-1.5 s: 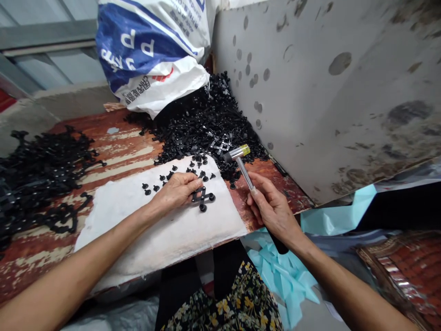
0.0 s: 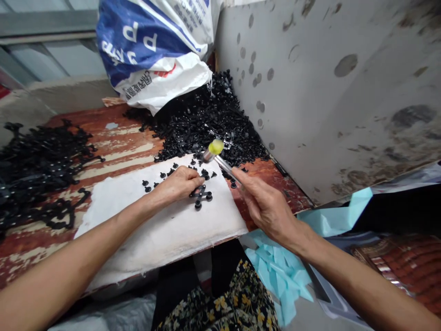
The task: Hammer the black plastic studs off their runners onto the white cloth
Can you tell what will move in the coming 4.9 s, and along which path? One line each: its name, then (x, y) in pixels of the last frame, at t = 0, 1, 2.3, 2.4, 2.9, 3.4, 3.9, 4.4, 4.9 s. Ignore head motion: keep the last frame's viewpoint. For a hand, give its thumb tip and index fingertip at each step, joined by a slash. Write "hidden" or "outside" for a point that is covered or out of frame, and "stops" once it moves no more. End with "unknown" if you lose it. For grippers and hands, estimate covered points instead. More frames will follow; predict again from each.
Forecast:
small hammer with yellow tip and black grip: (243, 186) (242, 188) (252, 190) (252, 190) (252, 190) (252, 189) (253, 189) (252, 190) (248, 191)
black plastic runner with studs: (199, 195) (198, 204) (199, 180) (199, 180) (200, 180) (199, 181) stops
left hand: (203, 179)/(196, 190) (211, 189)/(199, 199) (202, 174)/(198, 184) (201, 175)/(198, 185) (201, 176)/(199, 185) (199, 177)/(197, 186) stops
right hand: (243, 190)/(228, 170) (227, 184)/(224, 181) (238, 180)/(244, 186) (238, 179)/(245, 186) (240, 179)/(245, 186) (240, 179)/(245, 186) (241, 180)/(244, 185) (239, 181)/(242, 187) (237, 184)/(232, 185)

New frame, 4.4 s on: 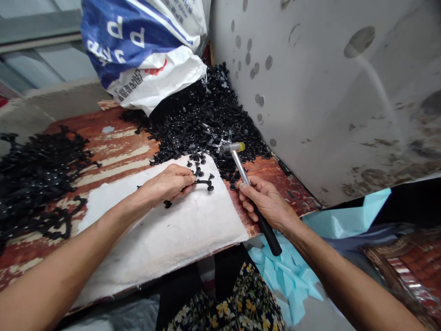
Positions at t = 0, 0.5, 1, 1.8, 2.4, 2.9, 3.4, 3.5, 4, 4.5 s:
small hammer with yellow tip and black grip: (251, 193) (246, 194) (247, 179) (250, 180) (248, 171) (259, 178) stops
black plastic runner with studs: (192, 185) (191, 187) (190, 188) (189, 188) (184, 193) (193, 239) outside outside outside (211, 280)
left hand: (194, 182)/(189, 192) (194, 183)/(189, 193) (195, 184)/(190, 192) (195, 186)/(193, 190) (180, 193)/(183, 202) (192, 239)/(203, 234) outside outside outside (169, 273)/(168, 272)
right hand: (236, 184)/(241, 191) (235, 187)/(229, 188) (243, 180)/(224, 153) (243, 176)/(224, 148) (250, 176)/(238, 164) (217, 240)/(201, 234) outside outside outside/(228, 330) (212, 268)/(212, 273)

